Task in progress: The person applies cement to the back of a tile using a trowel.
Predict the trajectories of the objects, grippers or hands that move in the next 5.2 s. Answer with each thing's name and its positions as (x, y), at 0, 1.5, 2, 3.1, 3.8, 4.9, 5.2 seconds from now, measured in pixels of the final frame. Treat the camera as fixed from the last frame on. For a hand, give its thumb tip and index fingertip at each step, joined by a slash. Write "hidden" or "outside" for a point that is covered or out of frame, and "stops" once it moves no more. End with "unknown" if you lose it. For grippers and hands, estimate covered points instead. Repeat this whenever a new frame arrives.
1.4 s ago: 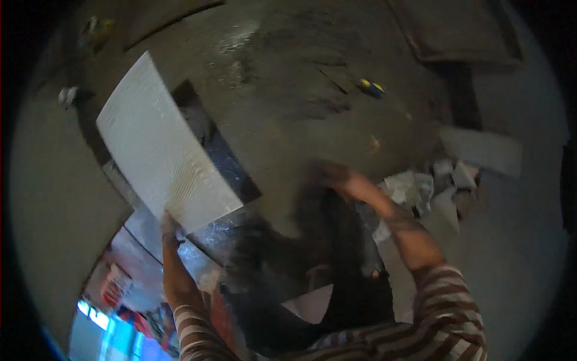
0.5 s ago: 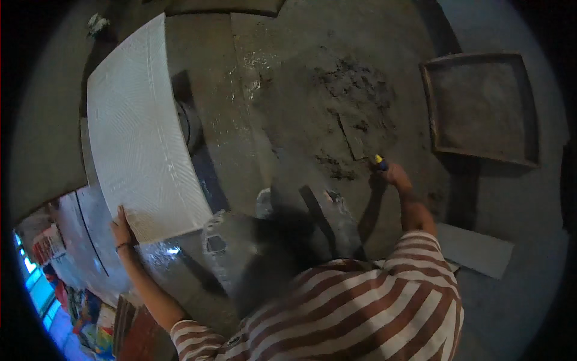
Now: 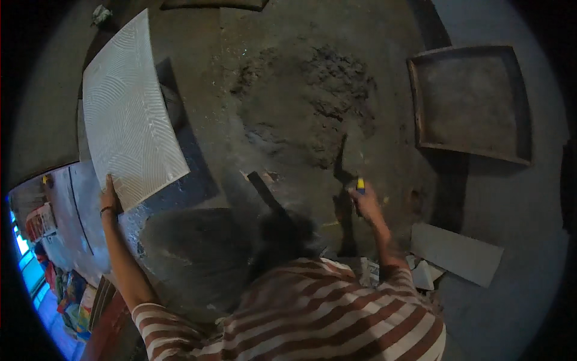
white rectangular tile: (126, 117) (140, 115) (143, 113) (136, 111) stops
trowel with yellow and blue handle: (358, 174) (317, 154) (321, 129) (131, 54) (366, 145) (332, 142) (325, 126)
left hand: (118, 181)/(108, 179) (123, 162)/(115, 171) (122, 153)/(117, 165) (130, 157)/(109, 165) (125, 163)/(107, 170) stops
right hand: (352, 187)/(356, 187) (313, 164)/(314, 168) (315, 142)/(318, 143) (132, 64)/(131, 57) (368, 157)/(371, 156) (323, 150)/(327, 152) (316, 134)/(318, 136)

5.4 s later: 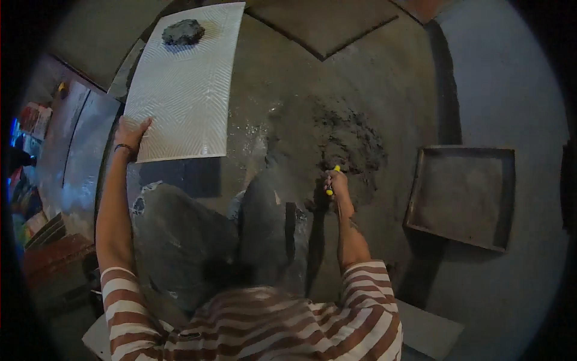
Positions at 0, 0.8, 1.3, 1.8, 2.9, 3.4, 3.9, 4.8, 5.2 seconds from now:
trowel with yellow and blue handle: (338, 164) (308, 83) (195, 77) (207, 82) (232, 119) (233, 113) (305, 152) (324, 138) (246, 132)
left hand: (148, 117)/(122, 114) (149, 114)/(135, 114) (144, 115)/(128, 114) (144, 114)/(126, 114) (143, 116)/(124, 115) (131, 127)/(113, 121) (142, 119)/(120, 115) (144, 121)/(125, 115) (139, 120)/(118, 116)
right hand: (328, 171)/(328, 174) (315, 108)/(311, 103) (205, 90)/(211, 79) (221, 103)/(219, 81) (239, 129)/(239, 119) (222, 129)/(224, 119) (311, 154)/(312, 146) (330, 141)/(333, 139) (255, 145)/(258, 130)

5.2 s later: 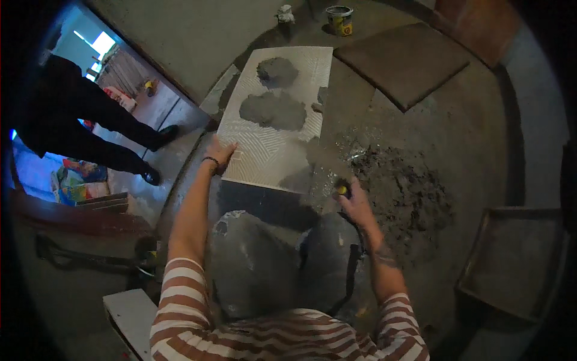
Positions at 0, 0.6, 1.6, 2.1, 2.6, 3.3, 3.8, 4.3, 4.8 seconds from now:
trowel with yellow and blue handle: (334, 180) (324, 194) (375, 262) (381, 250) (416, 256) (407, 275) (393, 237) (407, 226) (363, 140)
left hand: (235, 144)/(214, 133) (234, 151)/(218, 137) (226, 142)/(214, 132) (234, 141)/(217, 131) (234, 142)/(215, 133) (230, 143)/(216, 134) (228, 145)/(211, 135) (228, 154)/(219, 134) (228, 138)/(225, 140)
right hand: (340, 194)/(345, 181) (334, 203)/(334, 198) (371, 264)/(369, 269) (375, 250)/(375, 254) (402, 261)/(407, 261) (400, 279)/(399, 281) (386, 244)/(388, 246) (396, 232)/(397, 233) (362, 169)/(363, 154)

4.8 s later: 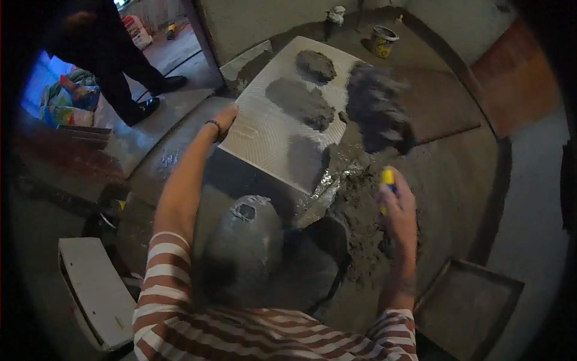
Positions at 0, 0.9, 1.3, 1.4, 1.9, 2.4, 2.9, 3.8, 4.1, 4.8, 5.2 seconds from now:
white rectangular tile: (293, 110) (300, 109) (295, 111) (294, 111) (303, 106) (299, 109) (299, 111) (294, 107) (303, 94) stops
trowel with yellow and blue handle: (386, 161) (342, 178) (332, 200) (345, 207) (383, 152) (397, 121) (370, 118) (345, 81) (344, 94) (310, 25) (259, 26)
left hand: (240, 106)/(233, 107) (246, 112)/(236, 99) (235, 116)/(236, 102) (233, 112)/(230, 102) (232, 105)/(230, 102) (239, 111)/(237, 100) (229, 122)/(239, 107) (245, 117)/(240, 105) (232, 117)/(219, 110) (297, 58)/(303, 75) (234, 62)/(240, 75)
right hand: (378, 186)/(380, 173) (344, 191)/(349, 178) (334, 207)/(337, 202) (345, 216)/(349, 211) (386, 167)/(391, 155) (383, 133)/(373, 130) (369, 128)/(359, 123) (352, 85)/(359, 92) (355, 102)/(359, 105) (338, 40)/(292, 45) (265, 28)/(243, 30)

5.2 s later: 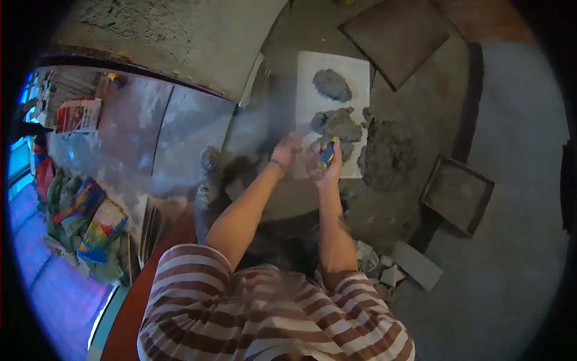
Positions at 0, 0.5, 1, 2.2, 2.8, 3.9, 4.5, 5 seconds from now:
white rectangular tile: (334, 116) (334, 116) (314, 121) (331, 115) (332, 121) (322, 120) (314, 116) (319, 117)
trowel with yellow and blue handle: (334, 140) (299, 153) (274, 167) (330, 172) (363, 103) (368, 102) (371, 96) (371, 90)
left hand: (299, 138)/(303, 139) (308, 163)/(312, 157) (286, 181)/(285, 175) (331, 170)/(336, 160) (309, 154)/(295, 134) (302, 153)/(282, 137) (294, 148)/(287, 138) (306, 149)/(287, 133)
right hand: (339, 140)/(327, 148) (315, 173)/(314, 168) (349, 186)/(340, 171) (337, 173)/(333, 171) (369, 114)/(373, 108) (378, 103)/(380, 117) (381, 99)/(382, 108) (386, 98)/(384, 106)

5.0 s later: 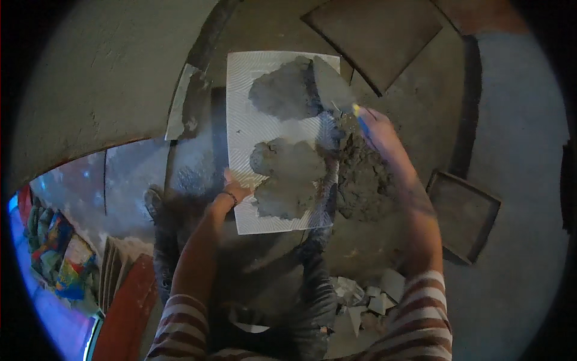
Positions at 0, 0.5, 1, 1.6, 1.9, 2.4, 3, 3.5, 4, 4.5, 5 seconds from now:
white rectangular tile: (283, 142) (293, 138) (295, 140) (297, 138) (290, 142) (286, 142) (293, 144) (297, 141) (294, 142) (303, 141) (288, 138)
trowel with yellow and blue handle: (348, 104) (337, 125) (317, 137) (319, 98) (322, 158) (323, 146) (337, 151) (318, 163) (327, 141) (309, 150) (305, 148)
right hand: (372, 115)/(369, 127) (350, 131)/(344, 143) (333, 155)/(340, 144) (331, 102)/(335, 123) (332, 159)/(334, 170) (336, 144)/(345, 159) (352, 152)/(356, 164) (326, 184)/(334, 175) (335, 143)/(334, 154) (313, 160)/(305, 167) (314, 162)/(323, 154)

